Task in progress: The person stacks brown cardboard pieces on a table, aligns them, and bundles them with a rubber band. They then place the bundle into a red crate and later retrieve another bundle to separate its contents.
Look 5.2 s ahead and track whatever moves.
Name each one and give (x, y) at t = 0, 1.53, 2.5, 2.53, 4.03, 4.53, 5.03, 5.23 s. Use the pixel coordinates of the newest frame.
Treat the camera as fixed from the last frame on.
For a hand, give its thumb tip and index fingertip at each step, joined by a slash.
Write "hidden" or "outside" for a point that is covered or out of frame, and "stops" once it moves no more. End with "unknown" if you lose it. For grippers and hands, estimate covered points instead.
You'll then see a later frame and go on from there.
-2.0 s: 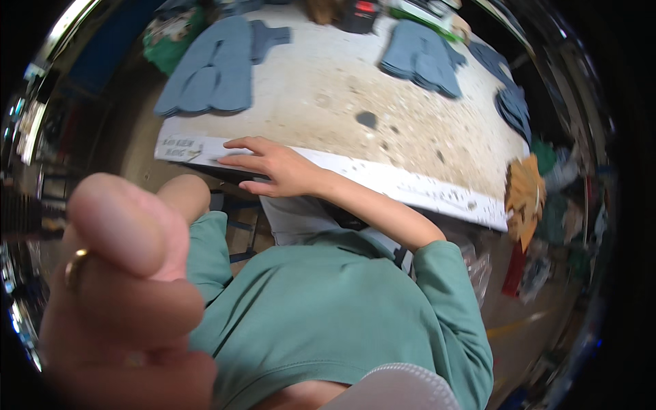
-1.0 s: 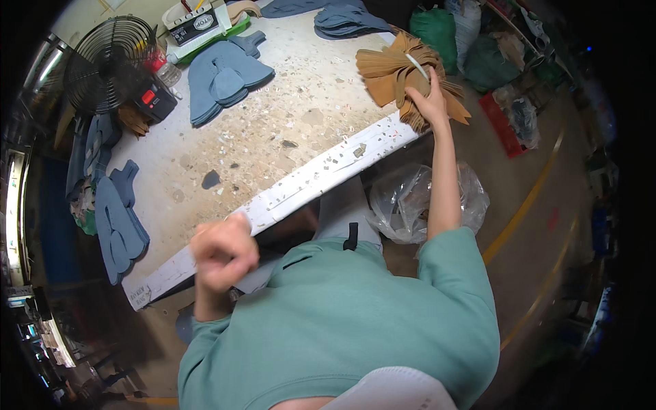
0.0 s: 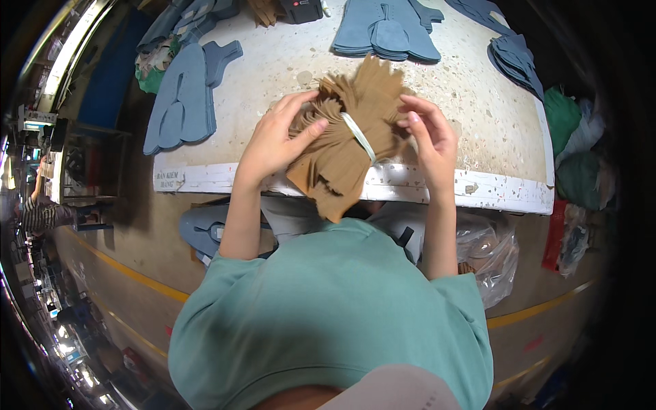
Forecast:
large bundle of brown pieces: (351, 135) (351, 157) (353, 160) (351, 157) (332, 169) (339, 165) (336, 161) (333, 159)
white binding band: (359, 136) (344, 143) (349, 137) (349, 138) (328, 149) (333, 154) (333, 157) (317, 151)
left hand: (325, 122)/(316, 96) (351, 141)/(361, 108) (351, 148)/(356, 112) (351, 148)/(353, 111) (347, 129)/(351, 128) (330, 138)/(328, 121) (329, 153)/(334, 142) (317, 146)/(313, 133)
right hand: (409, 114)/(402, 98) (391, 146)/(375, 112) (397, 151)/(378, 117) (396, 153)/(377, 117) (369, 154)/(363, 134) (370, 156)/(363, 124) (361, 129)/(344, 103) (370, 118)/(351, 98)

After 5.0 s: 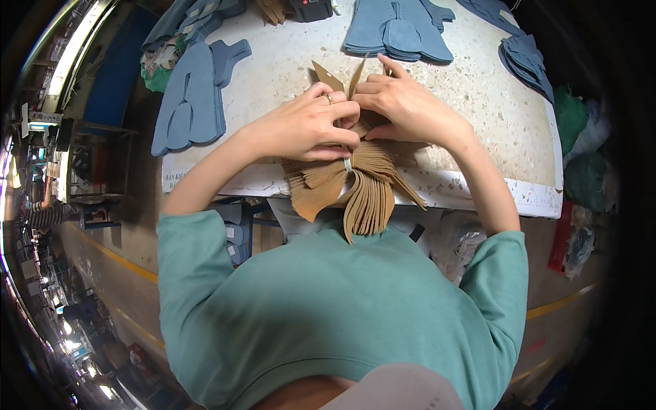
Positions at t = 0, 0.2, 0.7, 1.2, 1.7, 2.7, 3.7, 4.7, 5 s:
large bundle of brown pieces: (348, 164) (346, 162) (334, 166) (334, 168) (352, 153) (339, 149) (344, 134) (342, 130) (339, 129)
curved stack of brown pieces: hidden hidden hidden (371, 138) (458, 110) (494, 127) stops
small stack of short brown pieces: hidden hidden hidden hidden hidden hidden (365, 143) (534, 169) (534, 169)
white binding band: (347, 163) (332, 156) (326, 133) (320, 148) (318, 138) (321, 141) (328, 133) (320, 129) (324, 136)
left hand: (342, 156)/(348, 145) (330, 149)/(325, 136) (335, 128)/(340, 108) (330, 127)/(342, 117) (331, 157)/(341, 127) (325, 134)/(327, 121) (315, 166)/(306, 110) (307, 171)/(300, 115) (312, 173)/(298, 119)
right hand: (374, 131)/(357, 105) (383, 121)/(364, 100) (371, 145)/(365, 119) (391, 149)/(366, 125) (471, 130)/(470, 103) (333, 179)/(339, 131) (388, 155)/(390, 130) (324, 211)/(333, 192) (387, 162)/(390, 155)

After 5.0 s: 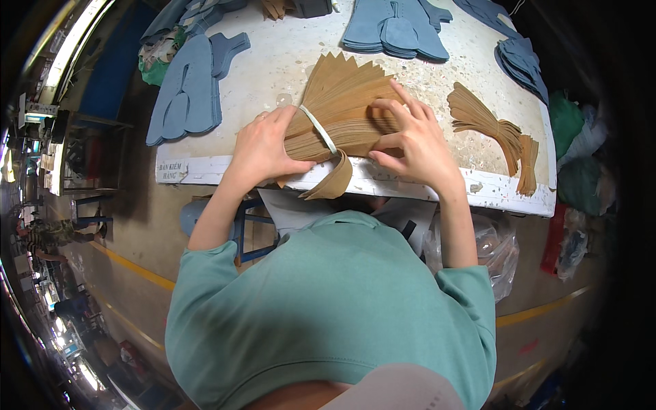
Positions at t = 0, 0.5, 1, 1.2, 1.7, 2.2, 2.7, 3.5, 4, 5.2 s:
large bundle of brown pieces: (334, 121) (334, 110) (318, 113) (310, 119) (306, 123) (311, 121) (304, 108) (320, 133) (309, 128) (307, 124)
white binding band: (319, 128) (308, 114) (307, 134) (299, 137) (301, 135) (295, 138) (305, 139) (321, 141) (295, 141) (287, 150)
left hand: (307, 164)/(294, 110) (295, 149)/(280, 98) (304, 163)/(281, 108) (287, 165)/(289, 108) (295, 160)/(284, 109) (280, 126)/(267, 122) (311, 151)/(312, 140) (294, 113)/(301, 122) (276, 132)/(272, 131) (258, 143)/(263, 142)
right hand: (381, 155)/(384, 147) (333, 172)/(348, 165) (361, 136)/(360, 92) (348, 133)/(310, 81) (336, 138)/(309, 92) (337, 138)/(317, 86) (334, 128)/(311, 80) (367, 140)/(332, 99) (351, 129)/(316, 90) (346, 123)/(310, 87)

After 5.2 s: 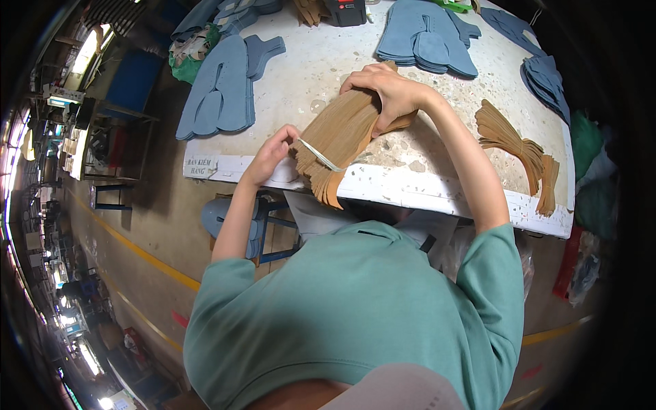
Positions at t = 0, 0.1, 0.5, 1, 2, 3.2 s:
large bundle of brown pieces: (339, 131) (341, 131) (337, 98) (338, 83) (368, 79) (338, 88)
white binding band: (319, 156) (320, 158) (278, 222) (342, 116) (592, 210) hidden
left hand: (291, 146)/(295, 146) (298, 162)/(294, 159) (253, 240)/(250, 230) (350, 121)/(352, 118) (350, 119)/(367, 53) (325, 50)/(331, 49)
right hand: (377, 133)/(344, 95) (379, 133)/(344, 96) (372, 107)/(349, 64) (375, 111)/(356, 54) (588, 233)/(586, 221) (585, 214)/(586, 209)

